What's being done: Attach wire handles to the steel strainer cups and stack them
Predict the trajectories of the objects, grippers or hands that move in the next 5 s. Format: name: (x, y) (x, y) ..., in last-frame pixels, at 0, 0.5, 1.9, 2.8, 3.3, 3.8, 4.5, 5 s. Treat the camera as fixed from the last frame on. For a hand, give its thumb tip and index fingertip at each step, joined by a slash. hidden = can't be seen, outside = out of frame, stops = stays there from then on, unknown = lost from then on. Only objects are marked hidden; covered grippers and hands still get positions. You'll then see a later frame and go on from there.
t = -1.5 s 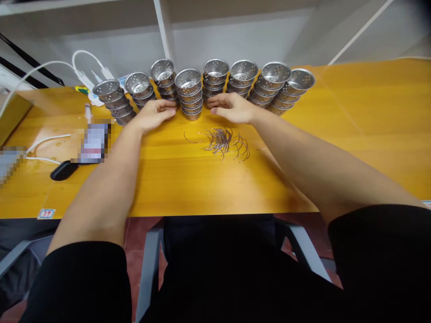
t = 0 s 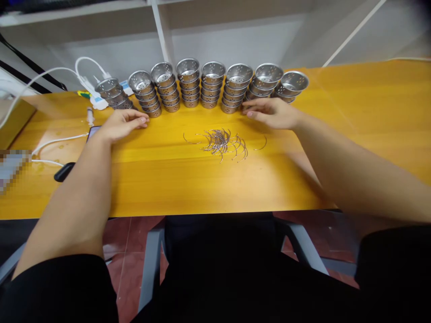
stack of steel strainer cups: (119, 100) (121, 96) (131, 101) stops
perforated steel strainer cup: (109, 88) (113, 81) (115, 81) (112, 79) (183, 100) (206, 134) (200, 128) (200, 129)
perforated steel strainer cup: (114, 96) (117, 90) (122, 88) stops
curved wire handle: hidden hidden hidden hidden hidden hidden (222, 136) (230, 127)
left hand: (150, 121)/(148, 121) (144, 115)/(145, 115) (158, 129)/(159, 124) (134, 69)/(132, 86) (200, 112)/(178, 86) (216, 153)/(211, 119) (214, 143)/(202, 112) (214, 146)/(202, 112)
right hand: (241, 118)/(239, 109) (226, 117)/(226, 107) (255, 122)/(253, 124) (248, 121)/(253, 125) (249, 121)/(253, 124) (236, 128)/(237, 130) (218, 138)/(223, 138) (217, 124)/(228, 121)

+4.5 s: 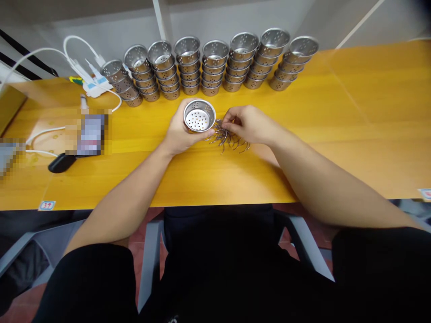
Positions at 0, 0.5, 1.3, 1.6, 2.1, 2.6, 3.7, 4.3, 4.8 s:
perforated steel strainer cup: (199, 117) (200, 118) (209, 134) (210, 131) (208, 125) (206, 122) (204, 122) (207, 125) (203, 125)
curved wire handle: (223, 127) (231, 116) (225, 107) (221, 103) (227, 105) (223, 100) (217, 108) (216, 114) (213, 121)
left hand: (215, 133)/(202, 99) (214, 137)/(202, 100) (218, 161)/(217, 120) (222, 158)/(218, 120) (218, 153)/(213, 111) (215, 144)/(205, 104) (219, 145)/(206, 110) (225, 144)/(210, 113) (217, 141)/(209, 117)
right hand: (218, 128)/(224, 129) (218, 112)/(230, 110) (224, 100)/(229, 92) (223, 101)/(223, 102) (225, 98)/(225, 102) (221, 102)/(227, 103) (212, 114)/(217, 114) (205, 120)/(211, 116) (214, 129)/(217, 127)

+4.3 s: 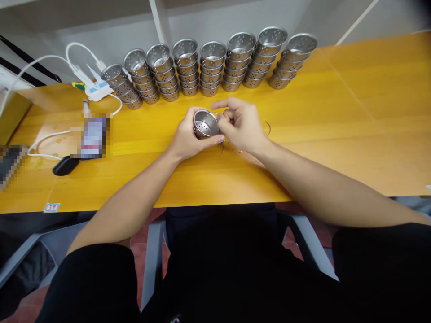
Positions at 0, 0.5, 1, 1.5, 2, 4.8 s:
perforated steel strainer cup: (206, 126) (203, 125) (204, 126) (204, 127) (202, 121) (170, 115)
perforated steel strainer cup: (114, 74) (114, 74) (114, 74) (114, 74) (114, 74) (117, 33)
curved wire handle: (215, 114) (212, 121) (209, 128) (208, 129) (205, 116) hidden
left hand: (224, 143)/(209, 114) (216, 141)/(208, 117) (220, 143)/(208, 116) (222, 144)/(209, 117) (214, 137)/(203, 109) (108, 34)/(92, 13)
right hand: (204, 120)/(210, 117) (212, 129)/(216, 127) (209, 137)/(214, 132) (210, 139)/(214, 134) (210, 129)/(207, 122) (222, 126)/(219, 127)

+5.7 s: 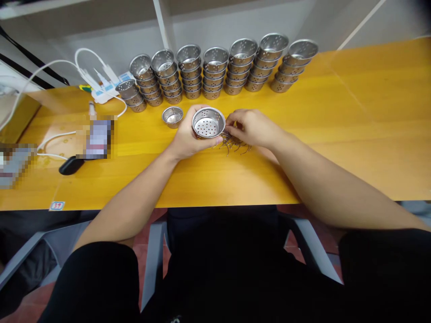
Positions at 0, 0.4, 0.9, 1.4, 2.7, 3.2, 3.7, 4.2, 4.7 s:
perforated steel strainer cup: (208, 124) (210, 123) (212, 128) (216, 131) (213, 129) (211, 126) (209, 123) (209, 124) (188, 115)
curved wire handle: (226, 131) (228, 120) (223, 116) (220, 120) (216, 127) (219, 117) (211, 121) (209, 119) hidden
left hand: (217, 148)/(210, 109) (217, 143)/(211, 111) (221, 144)/(212, 117) (226, 152)/(215, 119) (229, 144)/(215, 120) (224, 141)/(211, 116) (220, 140)/(208, 109) (217, 143)/(207, 108) unknown
right hand: (226, 129)/(224, 131) (224, 122)/(226, 123) (214, 117)/(221, 119) (212, 119)/(216, 121) (213, 134)/(225, 128) (218, 129)/(218, 118) (220, 134)/(209, 129) (218, 136)/(207, 125) (220, 126)/(215, 112)

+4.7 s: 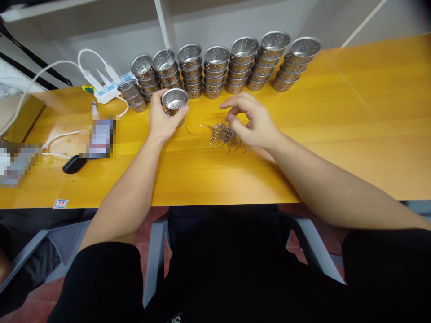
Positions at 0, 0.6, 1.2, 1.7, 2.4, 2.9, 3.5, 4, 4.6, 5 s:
perforated steel strainer cup: (188, 113) (171, 106) (172, 109) stops
perforated steel strainer cup: (129, 89) (129, 89) (129, 89) (129, 89) (130, 87) (133, 71) (139, 38) (214, 115) (211, 123) (207, 119)
right hand: (221, 125)/(216, 111) (222, 121)/(218, 117) (222, 122)/(217, 117) (221, 122)/(217, 117) (223, 122)/(217, 120) (222, 124)/(217, 122) (225, 123)/(220, 121) (224, 129)/(227, 130) (228, 131)/(232, 132) (228, 130)/(231, 130)

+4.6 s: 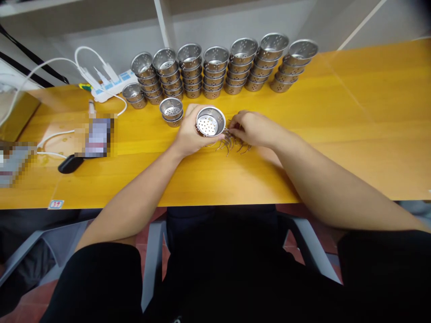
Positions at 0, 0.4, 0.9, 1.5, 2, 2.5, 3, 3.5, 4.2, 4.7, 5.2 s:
perforated steel strainer cup: (210, 123) (206, 119) (208, 119) (213, 124) (216, 126) (210, 126) (214, 125) (214, 125) (210, 120) (211, 119) (160, 90)
curved wire handle: (228, 132) (229, 128) (230, 124) (222, 115) (221, 116) (219, 125) (216, 124) (216, 122) (217, 115) (213, 116) hidden
left hand: (224, 141)/(212, 112) (220, 136)/(207, 102) (217, 133)/(207, 104) (223, 140)/(213, 113) (227, 147)/(215, 114) (224, 141)/(213, 117) (227, 141)/(215, 115) (228, 138)/(217, 113) (223, 135)/(210, 103) (222, 136)/(210, 104) (175, 95)/(151, 77)
right hand: (226, 132)/(230, 132) (227, 131)/(230, 131) (232, 129)/(230, 128) (214, 119)/(220, 120) (212, 119)/(221, 119) (218, 139)/(221, 132) (214, 129)/(224, 124) (211, 130)/(224, 126) (218, 126)/(217, 123) (218, 129)/(210, 119) (223, 121)/(219, 107)

